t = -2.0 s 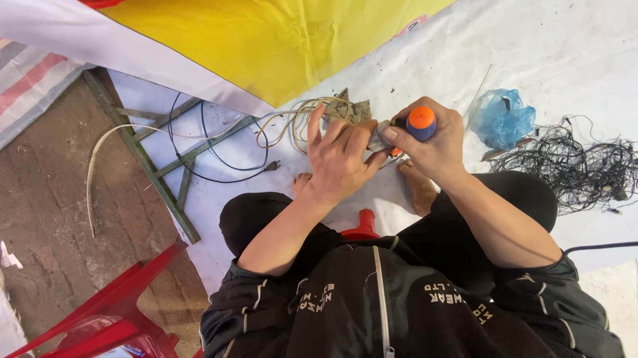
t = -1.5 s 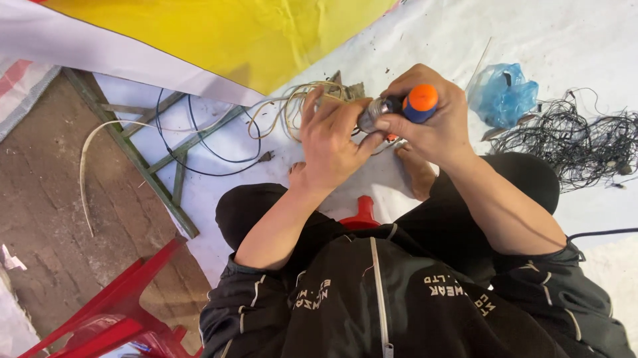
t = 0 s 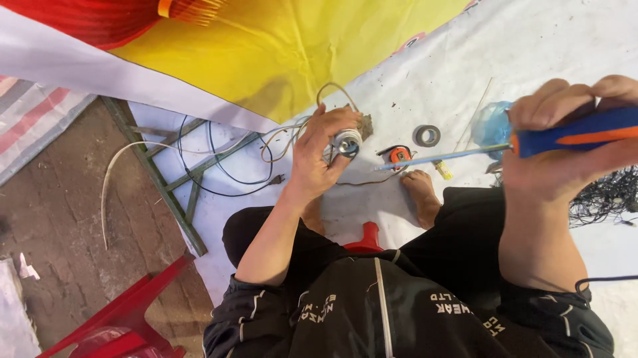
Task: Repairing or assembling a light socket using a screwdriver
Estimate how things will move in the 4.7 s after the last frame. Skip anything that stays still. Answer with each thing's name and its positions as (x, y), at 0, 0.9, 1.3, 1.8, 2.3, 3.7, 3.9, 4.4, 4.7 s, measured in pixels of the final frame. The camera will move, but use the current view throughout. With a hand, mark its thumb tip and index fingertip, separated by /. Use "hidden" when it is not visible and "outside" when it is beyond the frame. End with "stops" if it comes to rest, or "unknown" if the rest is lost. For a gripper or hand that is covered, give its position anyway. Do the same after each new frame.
blue and orange screwdriver: (533, 143) (464, 212) (470, 213) (468, 191) (473, 185) (489, 119) (443, 133) (386, 146) (385, 149)
white light socket with beige cord: (348, 140) (338, 139) (334, 138) (338, 147) (330, 139) (298, 112) (312, 121) (361, 137) (360, 138)
gray metal bulb base: (348, 148) (341, 144) (333, 141) (336, 152) (330, 141) (287, 105) (299, 110) (351, 129) (347, 133)
left hand: (349, 143)/(354, 127) (356, 132)/(342, 130) (357, 134)/(342, 134) (356, 139)/(345, 145) (337, 143)/(339, 138) (292, 103)/(293, 96) (292, 107)/(309, 105) (354, 154)/(361, 114) (361, 149)/(355, 119)
right hand: outside/(592, 94) (466, 268)/(499, 208) (485, 242)/(521, 214) (479, 225)/(504, 180) (484, 193)/(494, 166) (515, 119)/(524, 99) (404, 138)/(419, 122) (355, 157)/(364, 137) (356, 155)/(364, 132)

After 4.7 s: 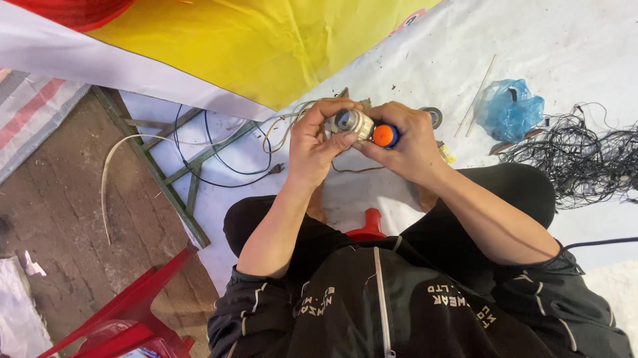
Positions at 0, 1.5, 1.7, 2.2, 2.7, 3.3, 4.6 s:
blue and orange screwdriver: (385, 135) (390, 138) (388, 142) (390, 139) (395, 135) (402, 132) (418, 98)
white light socket with beige cord: (359, 125) (367, 134) (363, 134) (366, 133) (371, 133) (376, 136) (362, 157)
gray metal bulb base: (345, 120) (354, 133) (345, 133) (349, 133) (355, 133) (360, 136) (335, 100)
left hand: (359, 136)/(353, 105) (364, 144)/(360, 111) (360, 141)/(353, 118) (366, 144)/(355, 117) (366, 146)/(365, 112) (370, 146)/(369, 119) (342, 92)/(339, 89)
right hand: (355, 143)/(363, 119) (358, 151)/(370, 121) (361, 145)/(369, 120) (358, 146)/(372, 119) (365, 147)/(371, 118) (371, 158)/(372, 123) (384, 114)/(400, 89)

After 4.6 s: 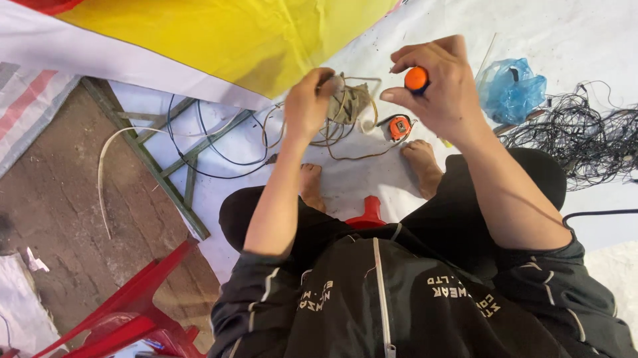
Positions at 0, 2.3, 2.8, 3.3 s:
blue and orange screwdriver: (416, 81) (348, 118) stops
left hand: (338, 77)/(335, 74) (196, 320)/(198, 304) unknown
right hand: (380, 99)/(397, 72) (359, 249)/(354, 243) (391, 226)/(391, 220) (418, 224)/(419, 219)

